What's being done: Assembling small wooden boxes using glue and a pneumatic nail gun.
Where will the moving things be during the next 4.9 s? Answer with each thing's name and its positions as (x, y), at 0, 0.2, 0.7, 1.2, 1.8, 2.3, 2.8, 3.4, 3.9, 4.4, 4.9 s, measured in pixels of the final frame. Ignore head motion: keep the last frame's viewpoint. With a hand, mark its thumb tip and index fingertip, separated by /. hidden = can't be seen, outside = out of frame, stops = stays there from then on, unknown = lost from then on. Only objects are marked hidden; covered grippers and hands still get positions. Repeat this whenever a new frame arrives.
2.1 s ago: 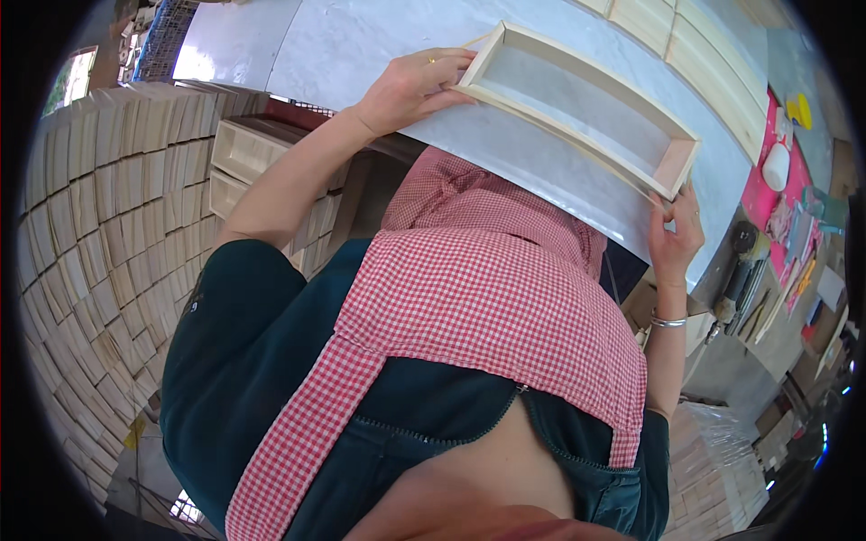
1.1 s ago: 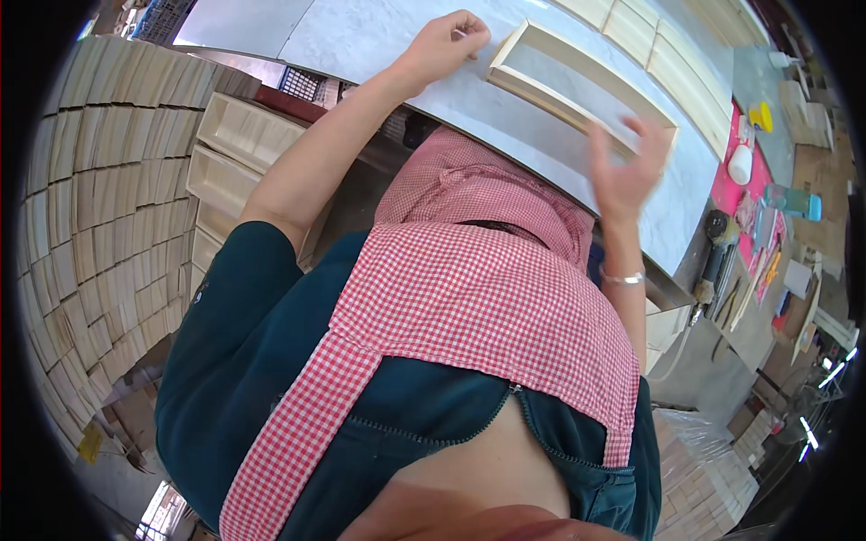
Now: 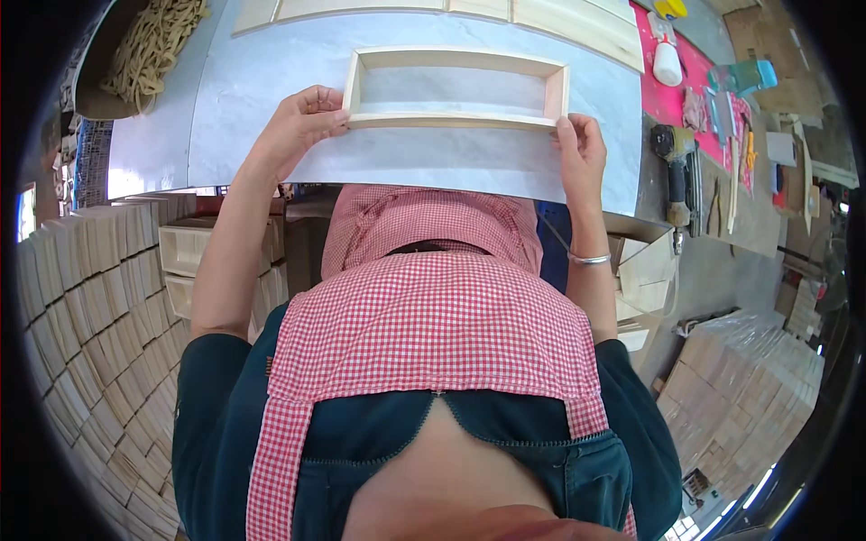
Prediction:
white glue bottle with red nozzle: (666, 62) (666, 62) (666, 62) (666, 62) (666, 62) (666, 62) (666, 62) (693, 55) (457, 119) (429, 115) (426, 69)
left hand: (341, 111)/(344, 103) (339, 114)/(342, 107) (334, 68)/(344, 77) (367, 130)/(359, 51) (359, 131)/(361, 53) (357, 129)/(356, 53) (351, 145)/(349, 69) (367, 138)/(357, 64) (378, 132)/(365, 58) stops
right hand: (565, 123)/(562, 121) (561, 124)/(557, 121) (569, 106)/(572, 100) (555, 160)/(567, 85) (552, 139)/(565, 68) (555, 142)/(565, 70) (599, 120)/(605, 67) (685, 55)/(699, 68) (473, 123)/(502, 80) (442, 119)/(467, 70) (430, 77)/(466, 33)

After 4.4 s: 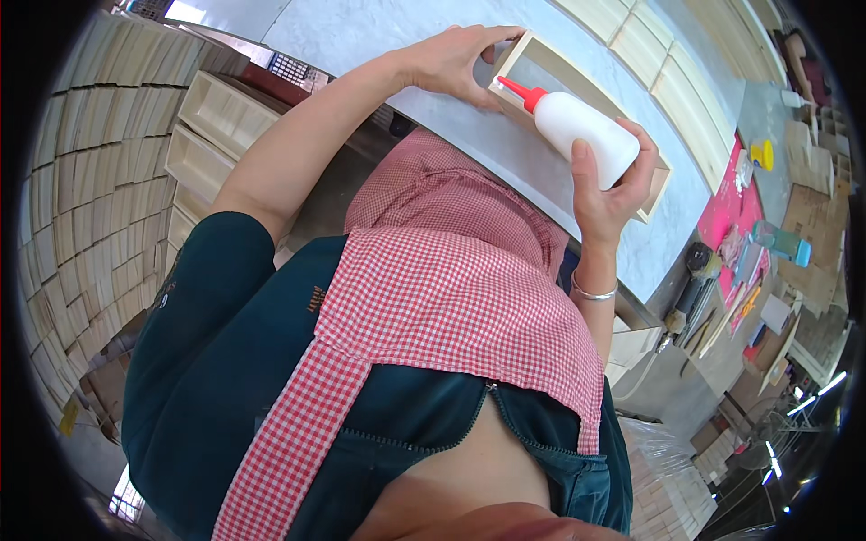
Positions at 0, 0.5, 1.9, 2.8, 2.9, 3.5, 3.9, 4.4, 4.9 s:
rectangular wooden box frame: (582, 105) (569, 119) (567, 118) (567, 113) (567, 113) (582, 111) (577, 111) (571, 116) (567, 114)
white glue bottle with red nozzle: (582, 135) (601, 96) (697, 230) (672, 279) (670, 276) (581, 157) (626, 208) (664, 267) (683, 286)
left hand: (490, 108)/(518, 36) (489, 110)/(517, 37) (475, 99)/(511, 32) (482, 101)/(511, 29) (482, 101)/(510, 30) (502, 110)/(515, 38) (496, 107)/(513, 39) (488, 105)/(507, 40) (479, 99)/(512, 28)
right hand: (576, 141)/(621, 117) (586, 100)/(637, 88) (690, 225)/(715, 234) (670, 276)/(694, 279) (669, 275)/(691, 277) (569, 155)/(613, 142) (621, 203)/(656, 199) (662, 262)/(685, 263) (677, 283)/(696, 287)

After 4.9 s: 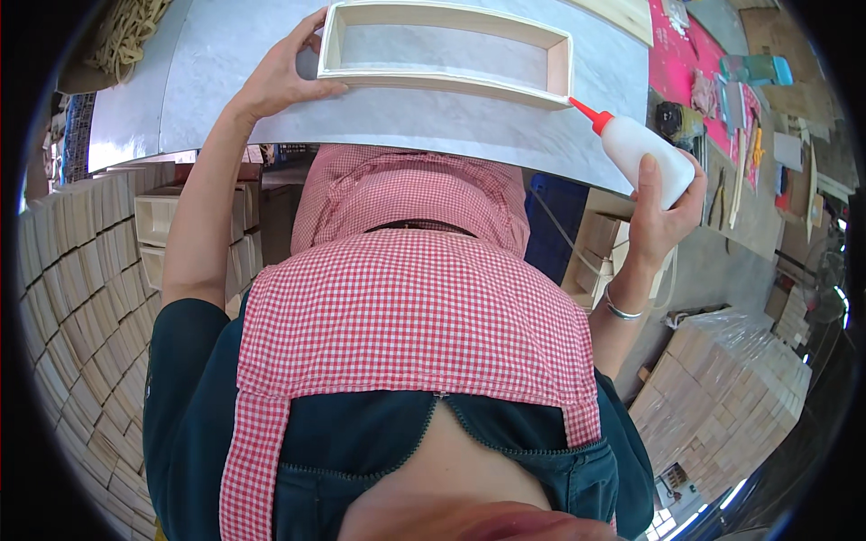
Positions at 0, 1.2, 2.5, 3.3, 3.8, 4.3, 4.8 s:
rectangular wooden box frame: (447, 53) (416, 57) (433, 88) stops
white glue bottle with red nozzle: (644, 158) hidden (680, 53) stops
thin rectangular wooden panel: hidden hidden (621, 46) (439, 58) (435, 46) stops
left hand: (339, 92)/(334, 14) (303, 95)/(299, 33) (305, 46)/(354, 26) (323, 47)/(347, 30) (326, 89)/(320, 72) (325, 85)/(316, 75) (322, 90)/(314, 82)
right hand: (645, 159)/(672, 154) (658, 303)/(646, 309) (672, 160)/(685, 144) (556, 122)/(560, 44) (535, 89)/(528, 16) (525, 93)/(519, 19) (522, 58)/(534, 21)

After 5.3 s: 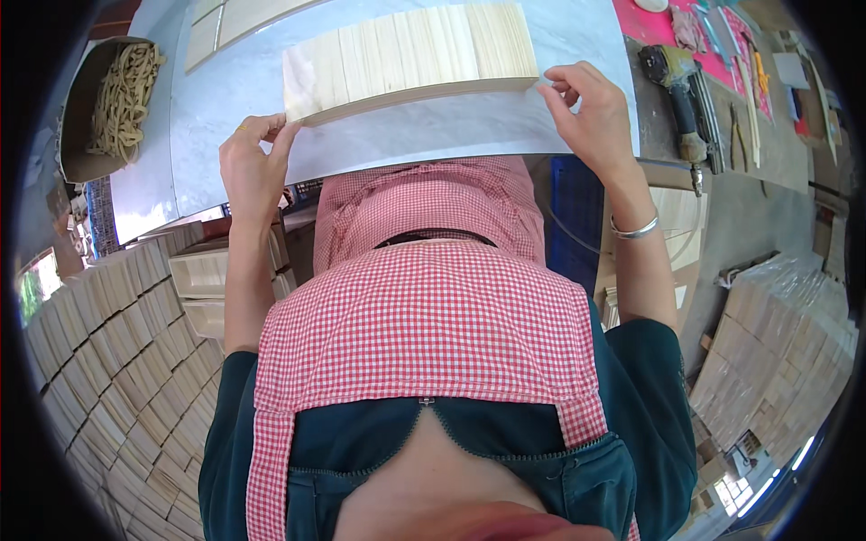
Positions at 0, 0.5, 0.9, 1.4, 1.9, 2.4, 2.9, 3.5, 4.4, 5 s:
rectangular wooden box frame: (417, 95) (417, 95) (417, 95) (417, 95) (431, 88) (436, 83) (442, 86) (454, 87) (460, 104) (462, 60)
thin rectangular wooden panel: (410, 58) (412, 54) (409, 55) (403, 57) (406, 56) (413, 59) (421, 61) (411, 61) (424, 74) (423, 26)
yellow pneumatic nail gun: (679, 92) (679, 92) (679, 92) (676, 78) (704, 72) (629, 88) (626, 94) (602, 96) (553, 84) (379, 136)
left hand: (291, 126)/(282, 118) (291, 131)/(280, 127) (295, 135)/(276, 128) (498, 83)/(467, 38) (503, 70)/(482, 36) (512, 82)/(491, 51) (524, 84)/(504, 53) (364, 100)/(359, 82) (393, 120)/(384, 97) (379, 134)/(362, 81)
right hand: (551, 88)/(551, 80) (541, 82)/(547, 85) (543, 86)/(548, 87) (673, 96)/(694, 77) (691, 92)/(700, 101) (627, 112)/(646, 113) (617, 111)/(636, 132) (610, 121)/(631, 126) (569, 122)/(594, 98) (460, 156)/(501, 108)

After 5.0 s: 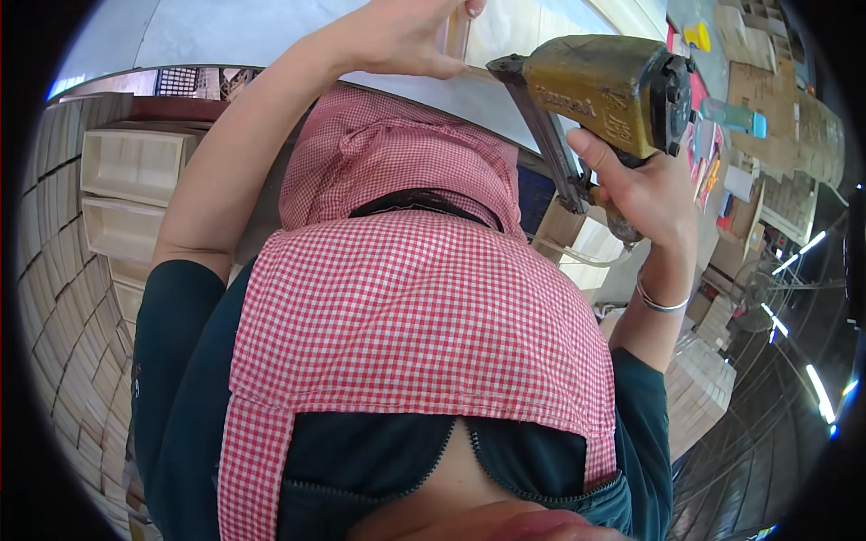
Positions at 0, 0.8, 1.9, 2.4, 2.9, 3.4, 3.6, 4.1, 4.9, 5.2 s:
rectangular wooden box frame: (521, 57) (582, 14) (420, 35) (413, 41) (420, 48) (425, 57) (422, 54) (424, 60) (458, 43) (455, 44)
thin rectangular wooden panel: (548, 30) outside (458, 17) (456, 22) (463, 28) (465, 35) (465, 34) (461, 26) (457, 8) (456, 9)
yellow pneumatic nail gun: (602, 108) (655, 85) (576, 153) (572, 164) (616, 131) (617, 120) (613, 123) (647, 158) (670, 134) (663, 132)
left hand: (455, 75)/(466, 28) (466, 28)/outside outside outside outside outside outside (417, 57)/(465, 10) (554, 66)/(538, 20) (552, 73)/(536, 26)
right hand: (572, 133)/(590, 118) (624, 118)/(634, 95) (548, 185)/(571, 161) (528, 197)/(571, 163) (588, 169)/(613, 138) (586, 149)/(604, 138) (584, 157)/(602, 136) (615, 179)/(630, 168) (643, 149)/(649, 152) (637, 146)/(643, 150)

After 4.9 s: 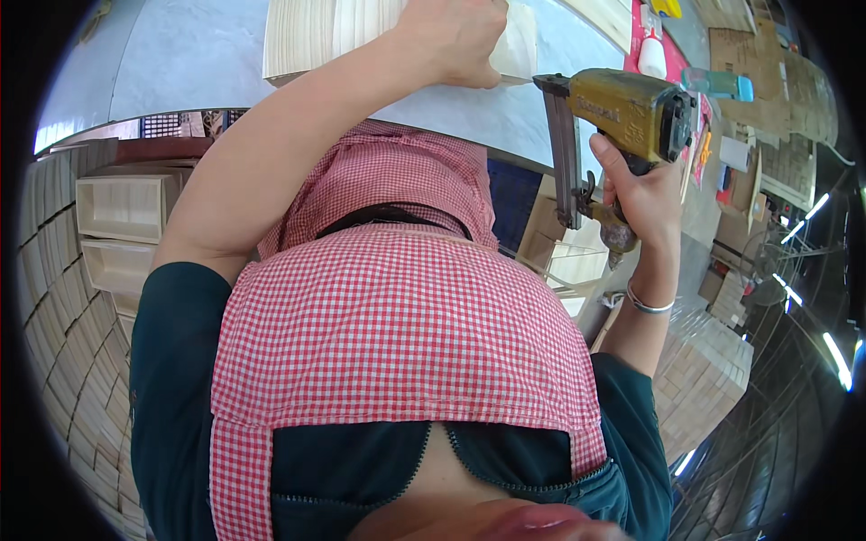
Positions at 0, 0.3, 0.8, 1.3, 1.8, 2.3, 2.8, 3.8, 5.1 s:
rectangular wooden box frame: (399, 68) (396, 69) (429, 79) (464, 79) (458, 80) (450, 80) (446, 81) (421, 53) (398, 78)
thin rectangular wooden panel: (395, 31) (394, 32) (426, 39) (467, 41) (457, 42) (451, 40) (449, 45) (429, 25) (420, 48)
yellow pneumatic nail gun: (625, 124) (618, 124) (627, 135) (600, 115) (621, 115) (605, 107) (603, 113) (498, 101) (525, 25)
left hand: (499, 72)/(478, 27) (498, 79)/(478, 33) (383, 87)/(365, 36) (434, 80)/(412, 36) (393, 112)/(364, 20) (360, 101)/(334, 30) (360, 98)/(332, 24) (368, 107)/(342, 27) (343, 92)/(324, 7)
right hand: (596, 145)/(605, 146) (590, 143)/(600, 145) (594, 151)/(607, 149) (571, 139)/(584, 138) (577, 132)/(594, 130) (568, 134)/(588, 131) (573, 135)/(590, 133) (450, 157)/(483, 113) (511, 73)/(533, 50)

